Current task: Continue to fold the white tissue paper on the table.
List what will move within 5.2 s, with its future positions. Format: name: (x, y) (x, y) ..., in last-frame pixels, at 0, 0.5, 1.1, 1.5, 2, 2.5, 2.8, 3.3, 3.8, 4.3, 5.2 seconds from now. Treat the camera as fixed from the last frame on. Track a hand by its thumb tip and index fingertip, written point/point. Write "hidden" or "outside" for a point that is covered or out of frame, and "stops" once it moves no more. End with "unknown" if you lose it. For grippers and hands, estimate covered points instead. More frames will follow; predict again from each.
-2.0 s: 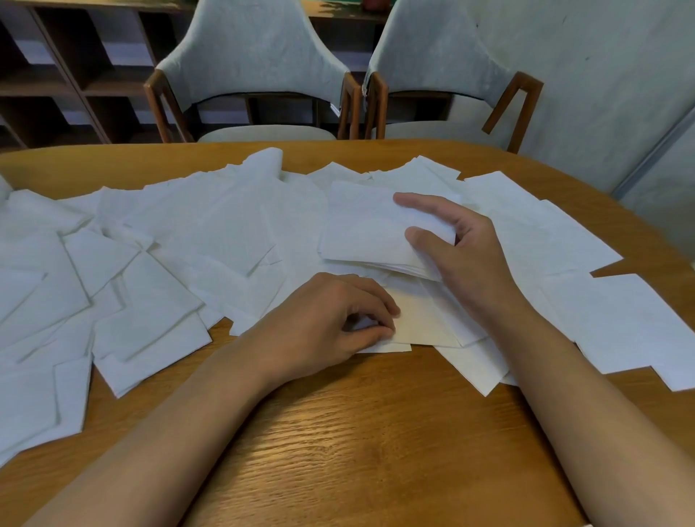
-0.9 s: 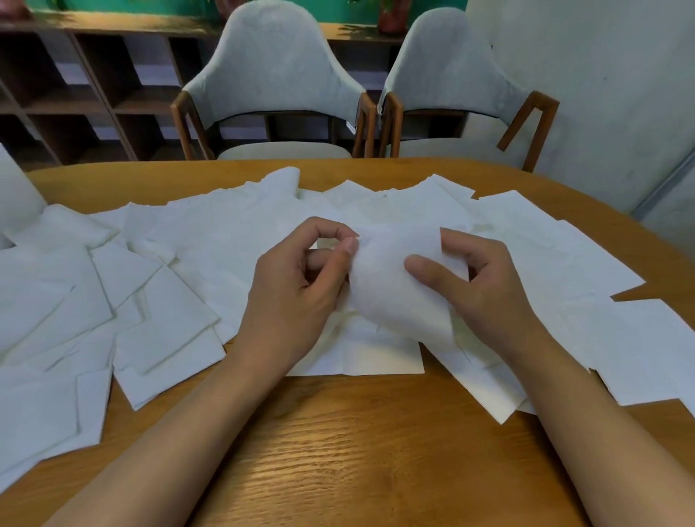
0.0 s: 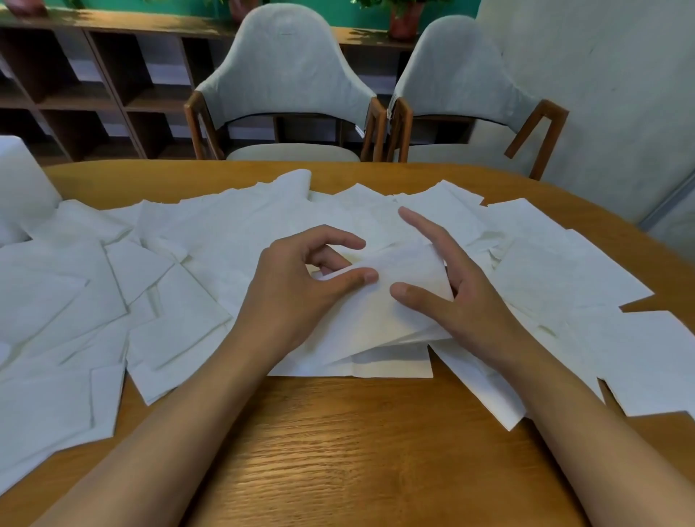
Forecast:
stack of folded white tissues: (418, 326) (409, 326) (386, 294) (375, 292) (404, 262) (394, 269) (391, 274) (383, 277) (390, 269) (383, 258) (366, 298)
white tissue sheet: (358, 366) (358, 366) (358, 366) (358, 366) (358, 366) (358, 366) (389, 392) (386, 390) (410, 455) (428, 374) (359, 294)
left hand: (374, 266)/(363, 242) (377, 280)/(372, 265) (347, 238)/(357, 246) (352, 250)/(361, 239) (384, 312)/(349, 325) (374, 343)/(340, 341) (349, 337)/(336, 350) (345, 342)/(339, 351) (358, 346)/(349, 349) (322, 295)/(322, 282) (330, 259)/(334, 251)
right hand: (388, 282)/(404, 211) (384, 289)/(404, 207) (397, 272)/(430, 194) (401, 279)/(382, 246) (424, 263)/(414, 226) (420, 270)/(408, 232) (418, 274)/(403, 237) (409, 277)/(396, 238) (414, 270)/(401, 233) (435, 241)/(394, 250) (395, 280)/(384, 221)

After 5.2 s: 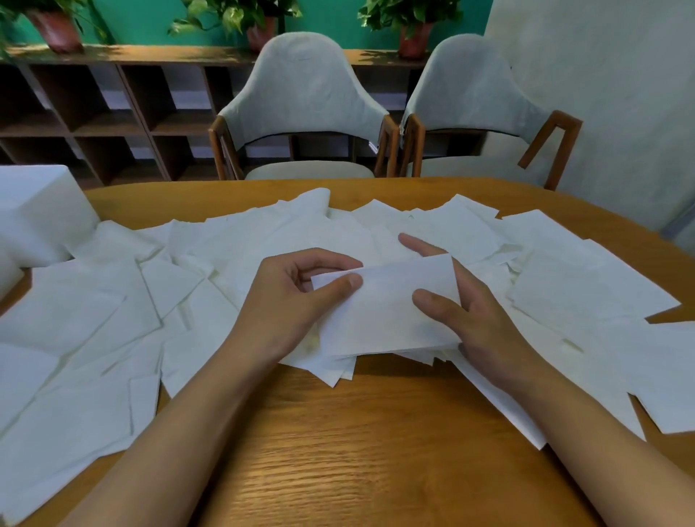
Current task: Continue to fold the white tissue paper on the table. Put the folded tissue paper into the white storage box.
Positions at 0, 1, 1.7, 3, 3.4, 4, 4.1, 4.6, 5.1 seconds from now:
stack of folded white tissues: (389, 310) (393, 294) (381, 295) outside outside outside outside stops
left hand: (352, 273)/(356, 265) (360, 265)/(337, 210) (353, 290)/(361, 249) outside outside outside outside (44, 246)/(62, 193) (279, 302)/(275, 253)
right hand: (417, 293)/(404, 236) (419, 284)/(436, 219) (398, 293)/(395, 247) outside outside outside outside (62, 251)/(78, 196) (286, 312)/(299, 254)

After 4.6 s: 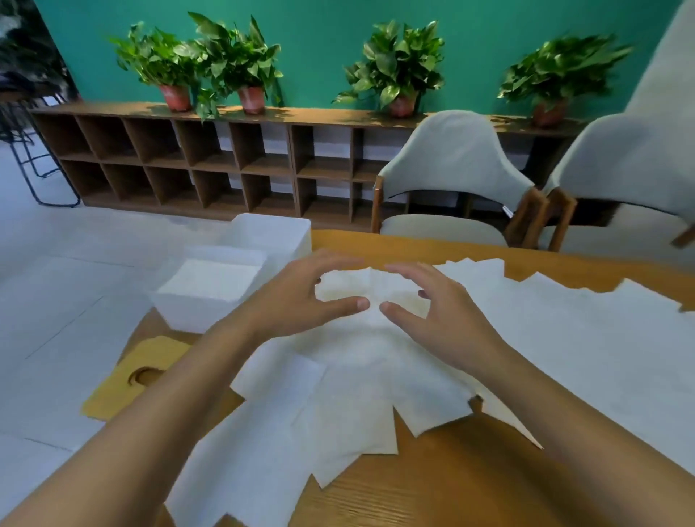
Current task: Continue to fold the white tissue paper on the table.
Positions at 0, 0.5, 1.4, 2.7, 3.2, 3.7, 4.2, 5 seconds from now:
small stack of white tissues: hidden hidden (502, 335) (592, 351) (590, 342) (616, 362) (621, 381) (566, 383)
white tissue sheet: hidden hidden (528, 385) (528, 385) (598, 394) (574, 374) (574, 385) (578, 382)
left hand: (370, 297)/(367, 258) (491, 362)/(488, 319) (483, 340)/(466, 338) (537, 387)/(555, 365) (537, 378)/(549, 373) (562, 368)/(557, 340) (551, 362)/(545, 323) (549, 349)/(535, 316)
right hand: (378, 302)/(383, 263) (502, 373)/(509, 324) (532, 351)/(562, 301) (613, 352)/(605, 323) (633, 346)/(621, 322) (601, 374)/(600, 357) (583, 374)/(579, 328) (580, 364)/(609, 309)

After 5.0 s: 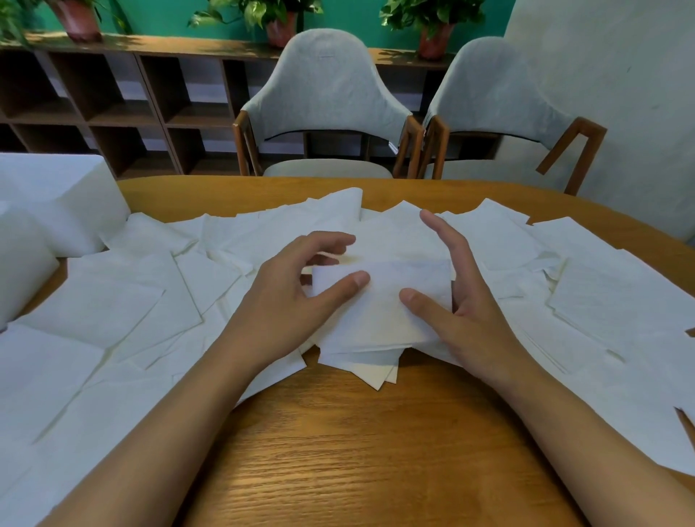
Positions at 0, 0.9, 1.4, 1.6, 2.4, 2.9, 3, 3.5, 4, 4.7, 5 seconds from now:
small stack of white tissues: (386, 310) (404, 280) (405, 277) (404, 280) (422, 270) (429, 258) (432, 257) (429, 255) (423, 258) (437, 300) (410, 302)
white tissue sheet: hidden hidden hidden hidden (363, 308) (369, 303) (373, 310) (371, 297) (346, 295) (370, 304) (377, 311)
left hand: (363, 273)/(356, 238) (358, 280)/(348, 242) (352, 274)/(353, 276) (346, 276)/(353, 283) (379, 326)/(367, 285) (360, 318)/(353, 317) (375, 332)/(357, 327) (384, 326)/(370, 276) (329, 273)/(313, 277) (355, 275)/(356, 261) (358, 276)/(349, 251)
right hand: (401, 286)/(424, 215) (424, 277)/(417, 249) (422, 276)/(415, 249) (422, 277)/(416, 248) (449, 264)/(439, 240) (457, 262)/(447, 236) (458, 260)/(450, 234) (455, 260)/(448, 236) (455, 265)/(443, 238) (411, 269)/(402, 264) (395, 287)/(401, 250)

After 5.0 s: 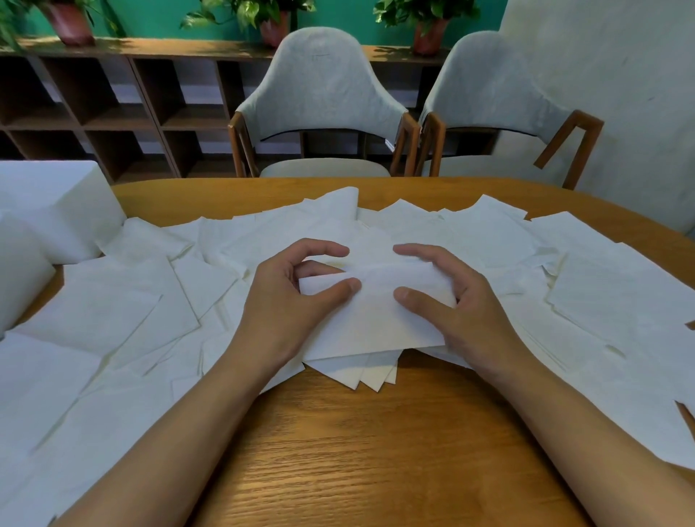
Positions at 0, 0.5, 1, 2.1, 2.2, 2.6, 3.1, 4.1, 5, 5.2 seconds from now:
small stack of white tissues: (407, 302) (383, 315) (385, 302) (429, 251) (429, 251) (425, 253) (419, 252) (393, 310) (391, 295) (409, 274)
white tissue sheet: hidden hidden hidden (374, 290) (381, 305) (386, 324) (356, 327) (377, 316) hidden hidden
left hand: (355, 277)/(345, 252) (360, 278)/(350, 256) (361, 271)/(344, 236) (350, 310)/(353, 305) (357, 326)/(359, 324) (373, 309)/(362, 302) (333, 294)/(338, 313) (363, 283)/(357, 270) (346, 275)/(339, 244) (370, 313)/(342, 253)
right hand: (393, 288)/(398, 249) (389, 295)/(404, 230) (407, 284)/(395, 257) (462, 255)/(454, 230) (463, 254)/(455, 228) (457, 259)/(446, 234) (453, 260)/(442, 234) (390, 293)/(394, 249) (418, 282)/(401, 263) (441, 268)/(424, 245)

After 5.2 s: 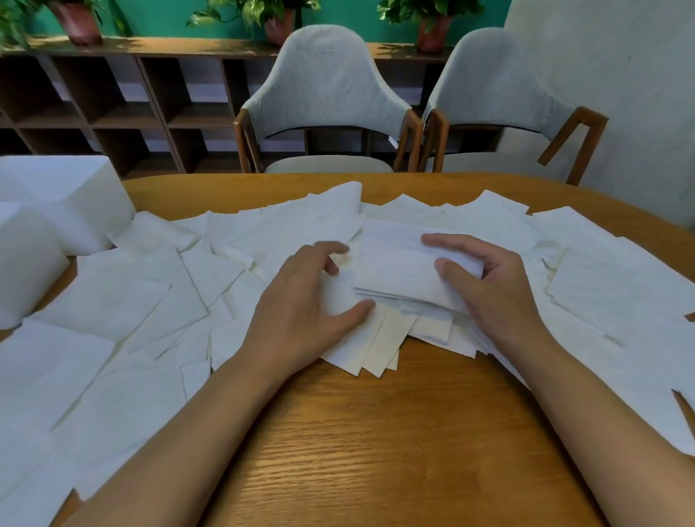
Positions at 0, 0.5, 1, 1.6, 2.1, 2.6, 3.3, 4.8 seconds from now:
small stack of white tissues: (410, 265) (418, 264) (418, 267) (428, 299) (375, 328) (386, 293) (405, 273) (427, 305)
white tissue sheet: (353, 337) (358, 317) (312, 287) (348, 324) (344, 336) hidden hidden hidden
white tissue sheet: (388, 342) (388, 342) (388, 342) (388, 342) (388, 342) (388, 342) (373, 340) (357, 315)
left hand: (372, 302)/(345, 244) (352, 289)/(337, 248) (303, 253)/(310, 253) (357, 284)/(357, 277) (369, 289)/(367, 290) (346, 269)/(346, 245) (395, 369)/(377, 336) (360, 303)/(357, 268)
right hand: (442, 259)/(425, 236) (451, 259)/(435, 237) (445, 256)/(430, 240) (394, 281)/(399, 278) (365, 311)/(384, 233) (400, 272)/(422, 215) (430, 266)/(415, 243) (387, 298)/(390, 274)

